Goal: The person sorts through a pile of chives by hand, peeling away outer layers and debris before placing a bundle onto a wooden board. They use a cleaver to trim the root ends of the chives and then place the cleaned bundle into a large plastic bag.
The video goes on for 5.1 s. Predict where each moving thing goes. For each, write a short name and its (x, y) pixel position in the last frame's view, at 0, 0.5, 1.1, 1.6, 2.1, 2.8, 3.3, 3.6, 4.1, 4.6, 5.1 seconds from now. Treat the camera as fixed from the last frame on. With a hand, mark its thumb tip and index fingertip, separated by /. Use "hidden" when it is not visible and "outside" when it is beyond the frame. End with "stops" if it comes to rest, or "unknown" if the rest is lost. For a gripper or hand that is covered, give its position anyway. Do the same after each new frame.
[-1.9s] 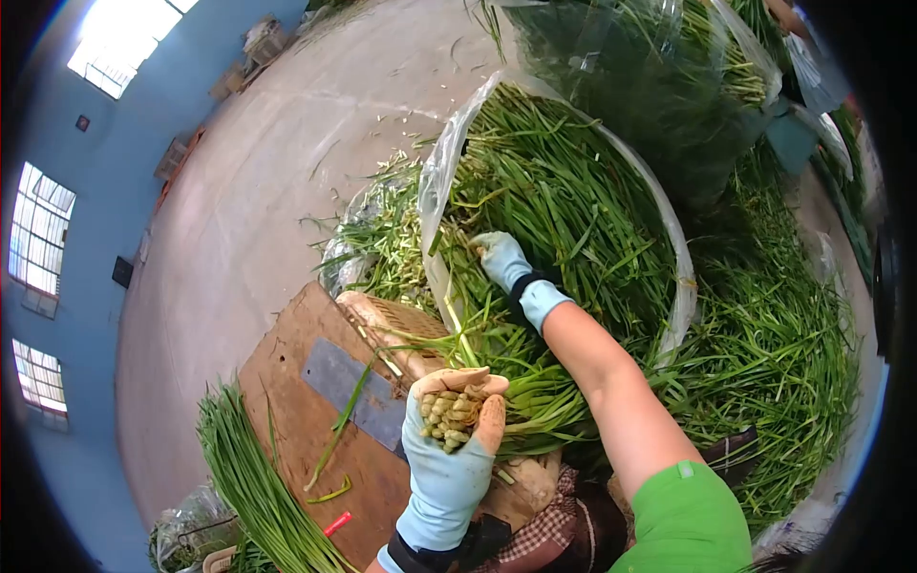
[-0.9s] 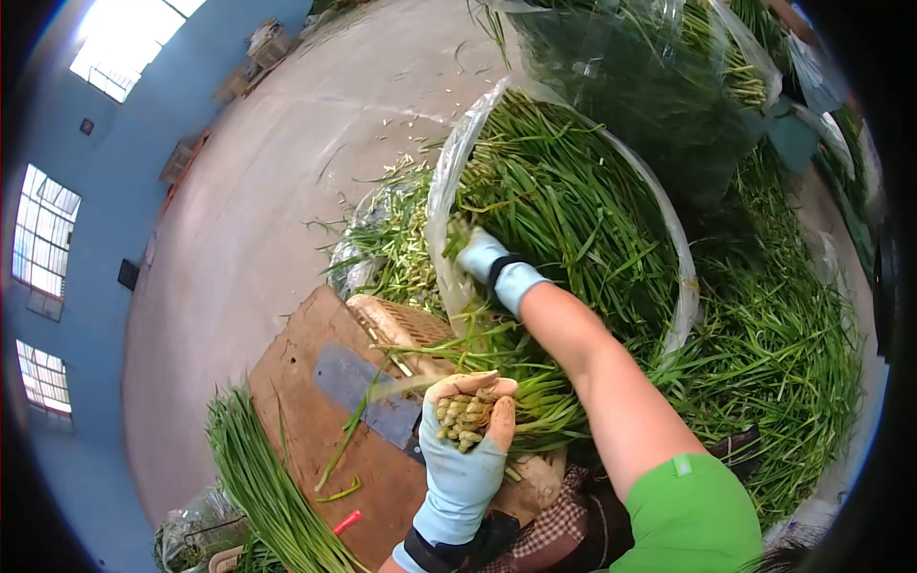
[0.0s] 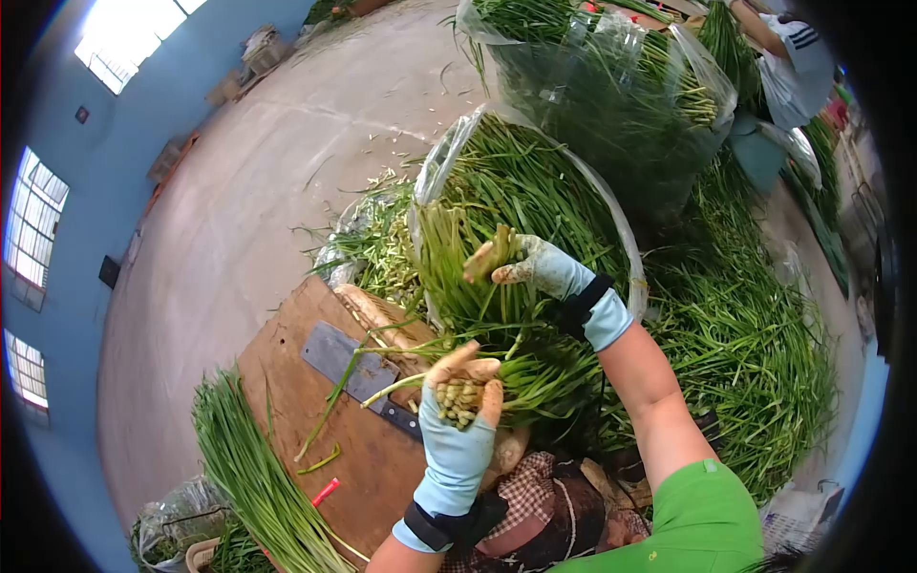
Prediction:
large bundle of chives: (509, 387) (511, 392) (469, 389) (519, 366) (540, 381) (539, 411) (539, 411) (550, 423) (583, 477) (516, 443) (575, 447)
handful of chives: (466, 272) (437, 277) (453, 275) (449, 280) (460, 268) stops
left hand: (494, 385)/(467, 349) (504, 390)/(471, 350) (492, 379)/(452, 331) (537, 372)/(519, 324) (555, 408)/(560, 372) (561, 436)/(564, 407) (547, 450)/(554, 429) (558, 441)/(563, 417) (578, 483)/(602, 461) (538, 437)/(480, 386) (587, 465)/(607, 455)
right hand: (495, 282)/(473, 249) (415, 292)/(408, 261) (454, 300)/(434, 294) (548, 299)/(494, 260) (547, 346)/(516, 291) (499, 326)/(477, 291) (571, 219)/(566, 211) (607, 199)/(589, 179) (498, 469)/(483, 459) (526, 395)/(504, 381) (548, 352)/(525, 318)

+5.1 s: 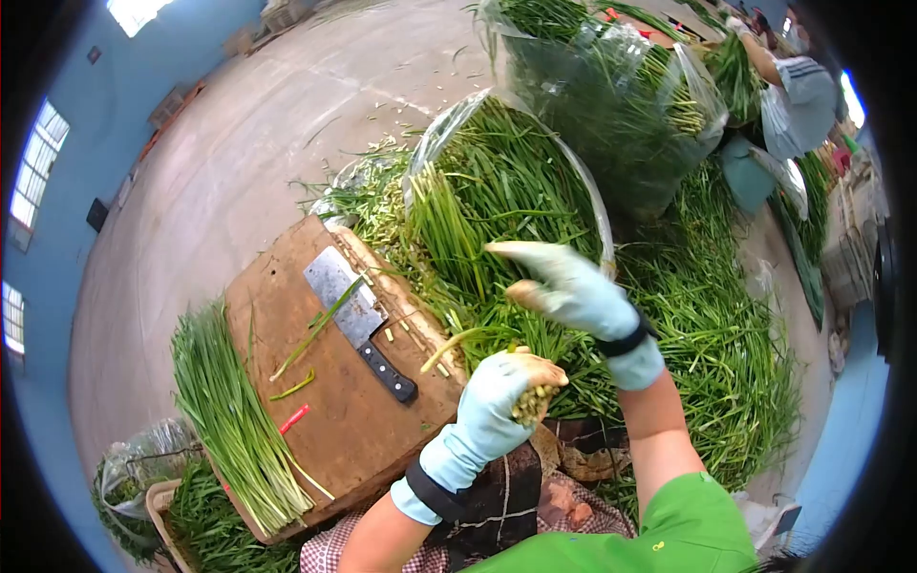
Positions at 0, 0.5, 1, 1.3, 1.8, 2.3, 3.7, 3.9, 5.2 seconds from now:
large bundle of chives: (533, 372) (482, 356) (479, 329) (472, 321) (488, 347) (537, 350) hidden (331, 487) (363, 499)
left hand: (543, 394)/(561, 380) (496, 355)/(470, 300) (500, 349)/(488, 333) (498, 341)/(484, 326) (509, 352)/(492, 311) (553, 359)/(555, 338) unknown
right hand: (515, 283)/(498, 251) (489, 334)/(467, 327) (411, 178)/(454, 152) (448, 184)/(449, 175) (521, 325)/(481, 280) (551, 278)/(508, 260) (542, 520)/(432, 508) (429, 507)/(405, 523) (421, 499)/(417, 479)

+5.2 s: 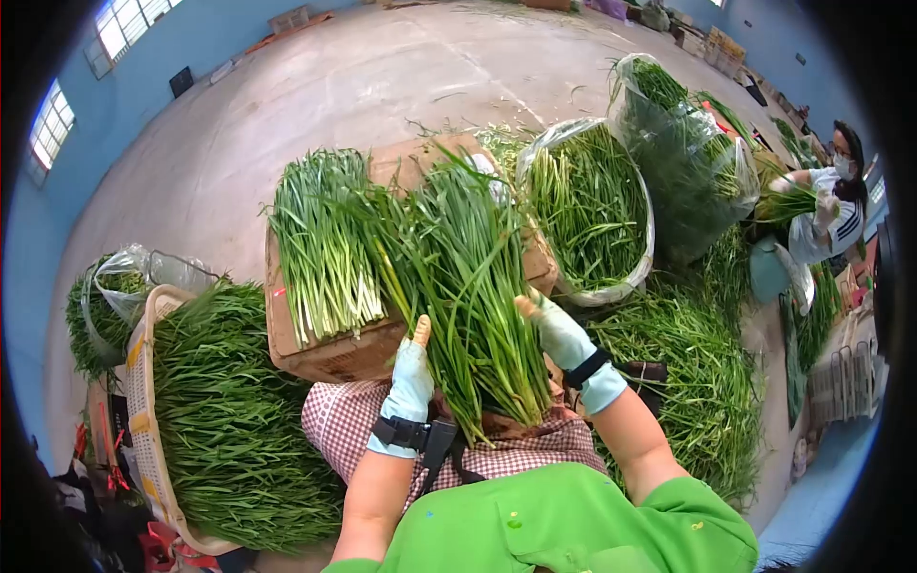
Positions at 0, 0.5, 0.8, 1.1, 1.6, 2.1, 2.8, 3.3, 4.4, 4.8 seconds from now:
large bundle of chives: (466, 294) (462, 292) (464, 291) (479, 265) (424, 100) (353, 145) (378, 190) (379, 192) (364, 204) (366, 203)
cleaver with black handle: (490, 179) (490, 179) (490, 179) (490, 179) (490, 179) (490, 179) (492, 163) (535, 167) (466, 159) (483, 177)
left hand: (427, 321)/(441, 320) (432, 331)/(445, 325) (452, 309)/(462, 312) (484, 290)/(489, 284) (446, 203)/(438, 180) (372, 155)/(399, 149) (377, 221)/(392, 238) (462, 240)/(459, 171) (456, 215)/(451, 176) (457, 213)/(453, 175)
right hand: (521, 296)/(509, 297) (520, 318)/(503, 309) (480, 305)/(473, 303) (514, 287)/(496, 256) (459, 216)/(454, 191) (397, 154)/(381, 145) (501, 218)/(503, 209) (535, 207)/(542, 189) (478, 199)/(478, 203) (500, 214)/(501, 218)

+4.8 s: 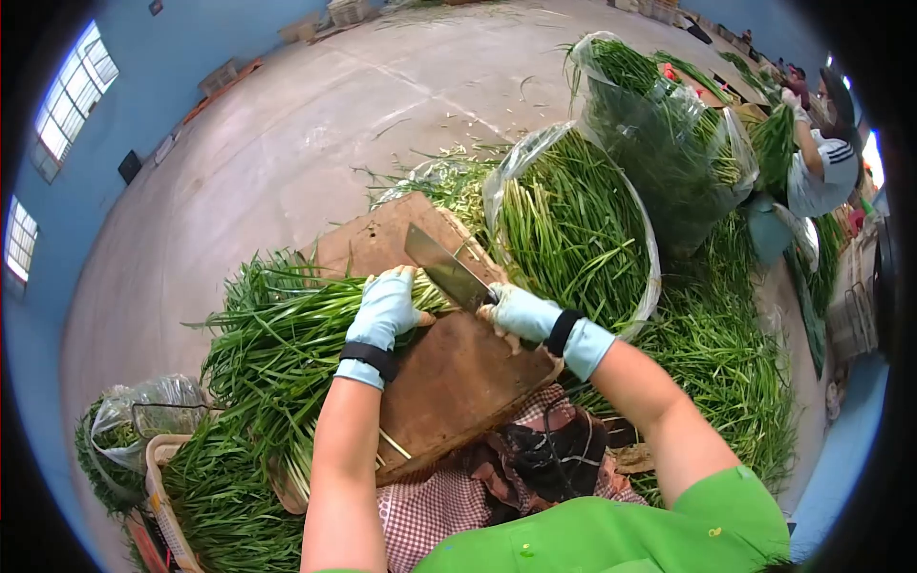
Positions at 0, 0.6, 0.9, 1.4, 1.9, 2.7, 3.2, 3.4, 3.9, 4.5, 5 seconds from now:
large bundle of chives: (322, 318) (328, 332) (328, 332) (322, 347) (287, 280) (318, 232) (316, 299) (329, 187) (739, 303) (626, 190) (710, 210)
cleaver with black handle: (450, 272) (458, 270) (491, 319) stops
left hand: (429, 320)/(412, 268) (462, 389)/(468, 390) (363, 390)/(381, 381) (340, 349)/(353, 333) (367, 387)/(361, 346) (242, 381)/(241, 247) (195, 194)/(222, 147) unknown
right hand: (481, 312)/(484, 313) (490, 328)/(496, 298) (374, 291)/(371, 252) (315, 327)/(342, 325) (347, 385)/(343, 317) (324, 386)/(281, 284) (749, 418)/(686, 244) (815, 415)/(805, 388) (699, 431)/(690, 425) (622, 460)/(622, 455) (778, 562)/(774, 557)

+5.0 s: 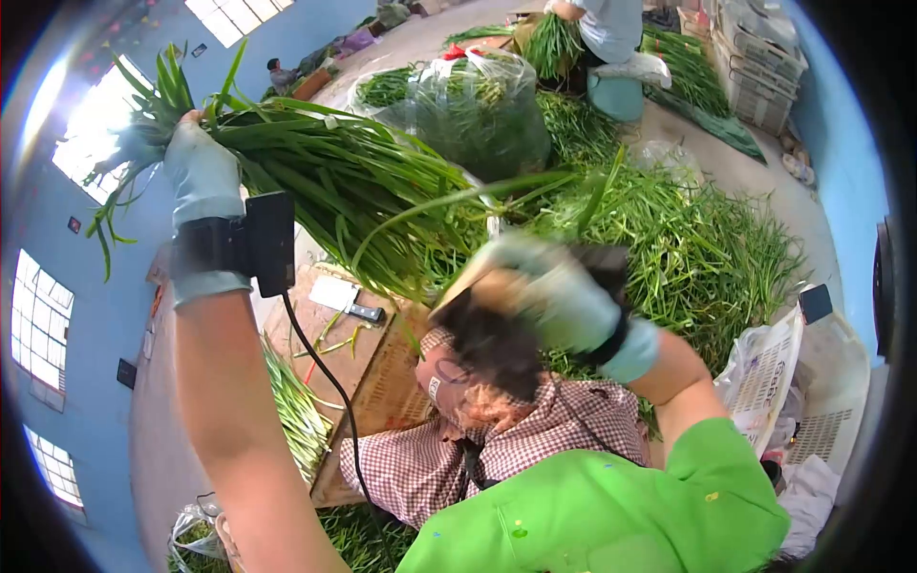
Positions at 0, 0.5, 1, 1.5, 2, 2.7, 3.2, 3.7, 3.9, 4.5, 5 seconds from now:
large bundle of chives: (308, 179) (432, 282) (432, 347) (332, 242) (298, 164) (263, 234) (290, 213) (315, 179) (318, 181) (302, 189) (326, 185)
left hand: (206, 120)/(213, 110) (340, 347)/(321, 319) (372, 396)/(344, 374) (211, 201)/(217, 189) (210, 80)/(227, 79) (140, 204)/(159, 194) (199, 142)/(207, 137) (187, 130)/(204, 122) (199, 115)/(215, 110) (196, 148)/(197, 146) (206, 141)/(217, 137)
right hand: (476, 290)/(464, 289) (534, 264)/(517, 265) (499, 326)/(525, 277) (600, 264)/(602, 261) (501, 256)/(494, 244) (533, 235)/(525, 236) (431, 233)/(423, 240) (436, 258)/(421, 239) (421, 254)/(406, 233) (634, 234)/(618, 235) (464, 229)/(452, 232)

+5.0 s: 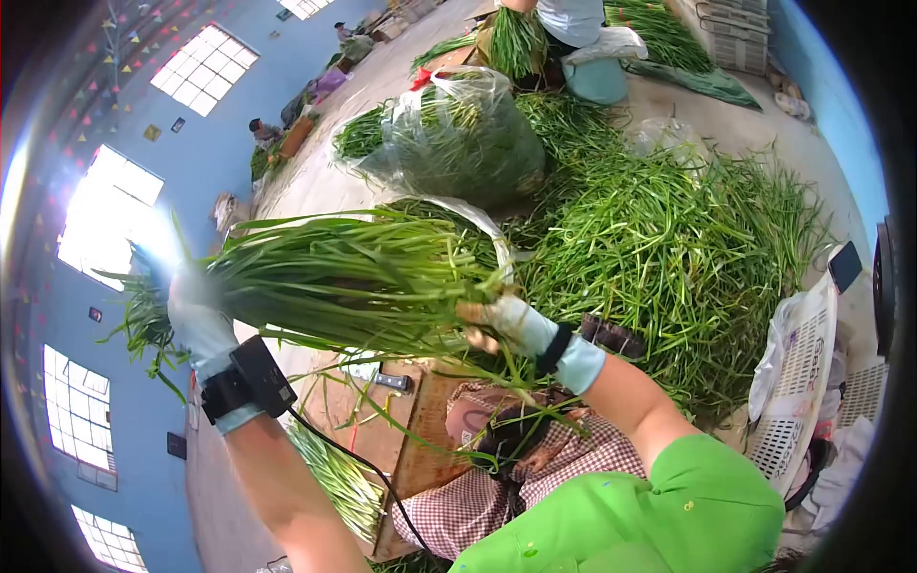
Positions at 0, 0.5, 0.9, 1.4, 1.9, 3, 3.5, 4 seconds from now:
large bundle of chives: (315, 284) (331, 304) (319, 302) (334, 317) (327, 324) (342, 315) (428, 402) (442, 441)
left hand: (184, 272)/(193, 265) (187, 298)/(203, 280) (176, 304)/(187, 281) (202, 305)/(217, 284) (200, 308)/(215, 292) (201, 323)/(211, 301) (320, 454)/(313, 436) (349, 507)/(353, 490)
right hand: (463, 309)/(453, 310) (618, 267)/(622, 269) (485, 329)/(473, 283) (505, 344)/(504, 330) (623, 271)/(621, 253) (482, 333)/(474, 342) (522, 383)/(512, 386) (627, 287)/(629, 281)

